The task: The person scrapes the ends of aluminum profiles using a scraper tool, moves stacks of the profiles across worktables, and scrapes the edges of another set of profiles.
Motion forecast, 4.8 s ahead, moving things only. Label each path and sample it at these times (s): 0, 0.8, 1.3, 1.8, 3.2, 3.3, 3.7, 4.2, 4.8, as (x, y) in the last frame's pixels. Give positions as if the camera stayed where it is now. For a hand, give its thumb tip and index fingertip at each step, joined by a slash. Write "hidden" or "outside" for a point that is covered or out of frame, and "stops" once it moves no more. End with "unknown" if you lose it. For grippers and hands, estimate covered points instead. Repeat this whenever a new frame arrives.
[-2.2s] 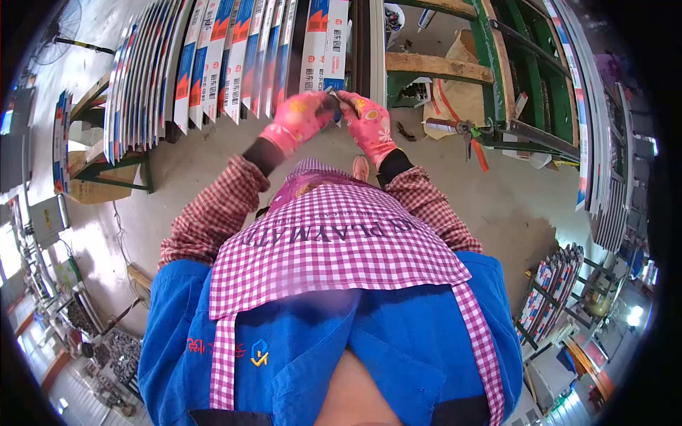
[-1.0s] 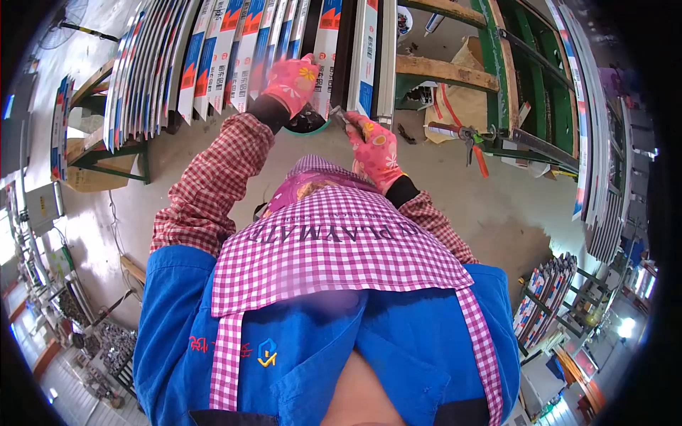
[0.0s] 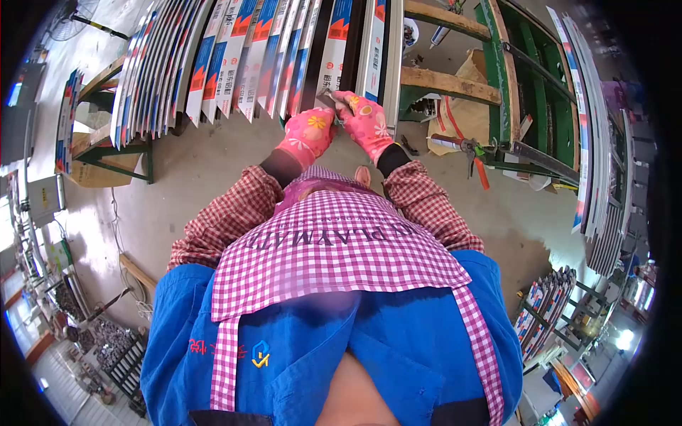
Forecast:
metal scraper tool: (329, 99) (362, 115) (356, 124) (332, 129) (320, 90) (319, 85) (316, 85) (326, 125) (335, 120)
film-covered aluminum profile: (304, 55) (304, 55) (304, 55) (316, 42) (324, 36) (319, 42) stops
left hand: (337, 128)/(329, 120) (294, 147)/(302, 133) (306, 142)/(315, 135) (303, 97)/(316, 86) (315, 93)/(311, 86) (322, 105)/(315, 96) (221, 9)/(222, 2) (289, 132)/(294, 131) (281, 94)/(297, 78)
right hand: (340, 106)/(336, 97) (374, 121)/(373, 111) (365, 131)/(366, 116) (339, 142)/(342, 126) (330, 97)/(328, 88) (329, 90)/(326, 81) (326, 87)/(326, 81) (330, 113)/(324, 124) (345, 127)/(346, 120)

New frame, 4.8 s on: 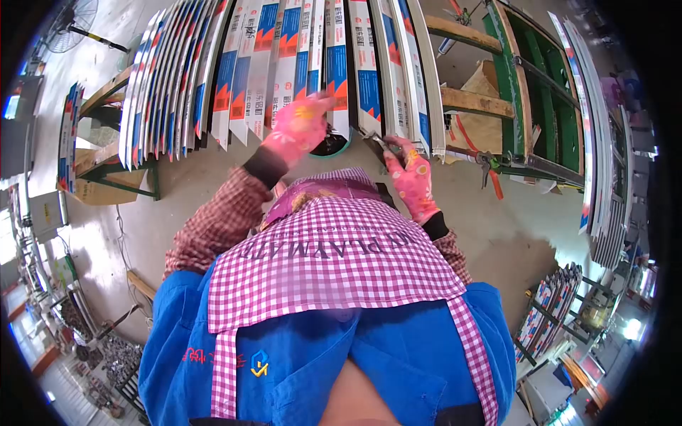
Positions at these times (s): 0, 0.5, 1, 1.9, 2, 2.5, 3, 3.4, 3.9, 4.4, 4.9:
metal scraper tool: (376, 146) (359, 147) (357, 120) (343, 118) (334, 132) (326, 139) (322, 105) (324, 106) (313, 137) (318, 116) (312, 102)
film-covered aluminum profile: (317, 51) (317, 51) (317, 51) (317, 51) (317, 51) (309, 71) stops
film-covered aluminum profile: (303, 51) (303, 51) (303, 51) (303, 51) (303, 51) (303, 51) (303, 51) (303, 51) (299, 70) (294, 62) (302, 57)
left hand: (319, 117)/(334, 101) (329, 118)/(343, 98) (338, 126)/(348, 105) (279, 48)/(278, 49) (284, 82)/(285, 80) (302, 117)/(309, 104) (328, 128)/(325, 121) (226, 24)/(230, 27) (286, 100)/(300, 81) (307, 125)/(303, 109) (318, 125)/(315, 119)
right hand: (388, 154)/(386, 146) (369, 158)/(369, 145) (364, 128)/(365, 118) (354, 124)/(353, 114) (345, 142)/(343, 131) (334, 150)/(333, 137) (333, 113)/(330, 103) (336, 110)/(334, 102) (323, 147)/(322, 136) (326, 124)/(328, 113) (321, 109)/(320, 99)

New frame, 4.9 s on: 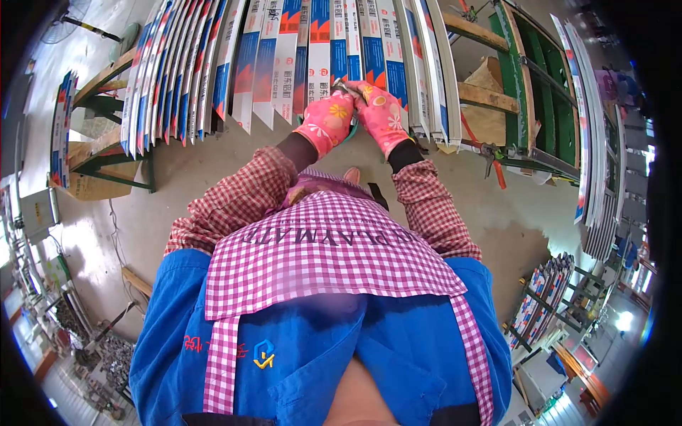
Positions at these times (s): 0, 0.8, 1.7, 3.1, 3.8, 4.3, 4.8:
metal scraper tool: (343, 88) (331, 139) (325, 104) (295, 126) (285, 95) (282, 90) (326, 101)
left hand: (346, 112)/(342, 105) (303, 89)/(314, 70) (316, 114)/(310, 106) (268, 96)/(284, 72) (291, 118)/(284, 111) (265, 74)/(268, 74) (295, 114)/(297, 94)
right hand: (353, 96)/(350, 85) (343, 148)/(341, 137) (331, 113)/(327, 100) (303, 133)/(303, 120) (296, 102)/(293, 91) (290, 96)/(287, 88) (336, 107)/(336, 95)

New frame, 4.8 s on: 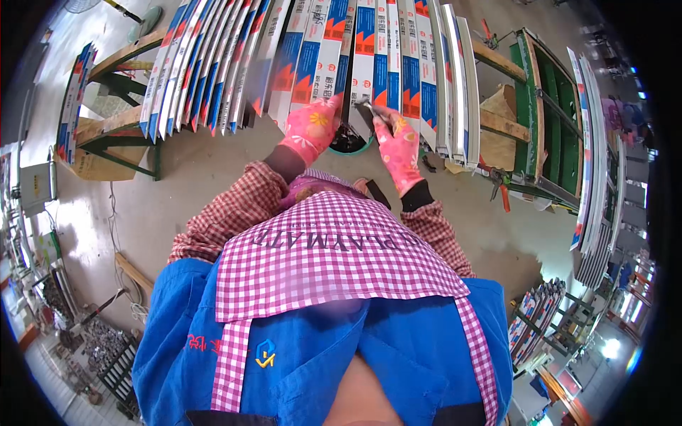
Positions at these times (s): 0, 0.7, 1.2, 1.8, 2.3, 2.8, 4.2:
metal scraper tool: (367, 113) (344, 134) (349, 100) (343, 100) (303, 134) (296, 97) (277, 104)
film-covered aluminum profile: (309, 53) (309, 53) (309, 53) (309, 53) (301, 62) (298, 53) (230, 45)
left hand: (333, 120)/(337, 101) (321, 113)/(329, 96) (342, 119)/(337, 109) outside (279, 101)/(291, 88) (298, 115)/(296, 114) (276, 130)/(279, 121)
right hand: (377, 120)/(376, 109) (355, 144)/(352, 130) (356, 112)/(355, 97) (352, 109)/(351, 99) (314, 146)/(314, 132) (308, 116)/(305, 99) (284, 113)/(284, 100)

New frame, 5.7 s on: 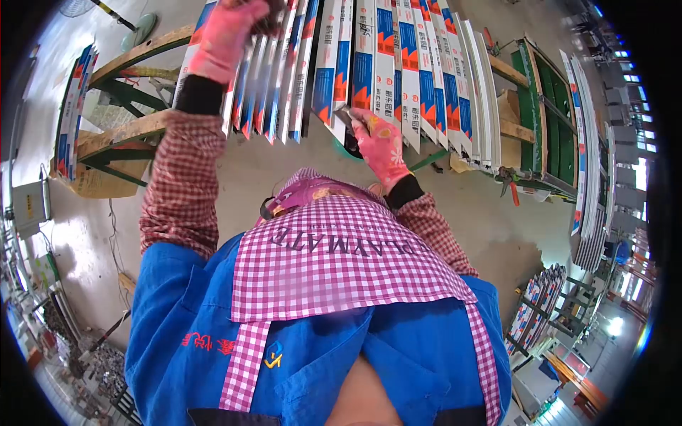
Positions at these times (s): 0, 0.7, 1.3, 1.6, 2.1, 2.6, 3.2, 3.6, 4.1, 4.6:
metal scraper tool: (345, 116) (333, 126) (329, 95) (324, 99) (395, 168) (429, 213) (439, 225) (439, 215) (442, 197) (382, 131)
film-covered aluminum profile: (326, 62) (326, 59) (327, 41) (333, 55) stops
left hand: (267, 8)/(274, 5) (315, 100)/(316, 92) (313, 106)/(312, 102) outside (296, 168)/(295, 172) (346, 167)/(348, 162) (349, 147)/(350, 142) (362, 148)/(362, 148) (287, 193)/(286, 188) (238, 67)/(247, 60)
right hand: (355, 124)/(353, 114) (343, 134)/(343, 124) (333, 101)/(330, 93) (337, 102)/(334, 95) (407, 178)/(405, 167) (436, 223)/(437, 215) (444, 233)/(445, 227) (446, 224)/(446, 218) (454, 194)/(449, 190) (397, 137)/(394, 126)

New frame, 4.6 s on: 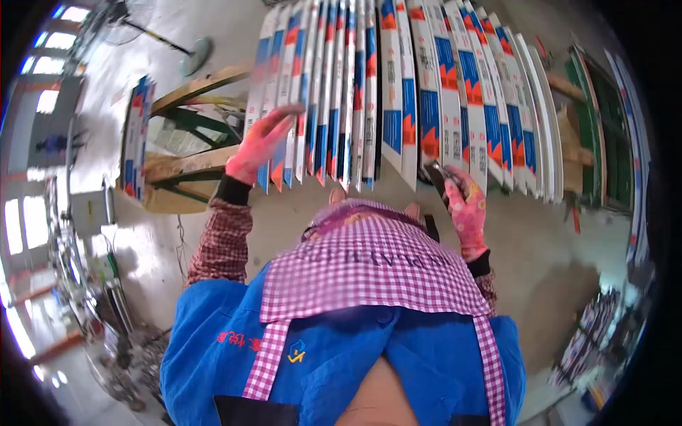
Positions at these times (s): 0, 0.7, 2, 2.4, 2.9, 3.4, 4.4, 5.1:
metal scraper tool: (436, 176) (404, 218) (397, 194) (406, 177) (396, 155) (391, 172) (379, 192) (375, 159)
film-covered aluminum profile: (370, 94) (361, 77) (373, 87) (372, 88) (378, 98) (372, 113) (374, 118) (377, 106)
left hand: (294, 122)/(303, 112) (382, 136)/(386, 104) (385, 142)/(387, 115) (387, 147)/(386, 124) (398, 180)/(400, 169) (305, 77)/(303, 73) (359, 151)/(370, 135) (377, 185)/(379, 174)
right hand: (449, 183)/(447, 170) (408, 230)/(414, 222) (400, 209)/(405, 196) (413, 193)/(417, 178) (403, 165)/(400, 150) (401, 184)/(400, 170) (387, 209)/(387, 194) (385, 167)/(382, 154)

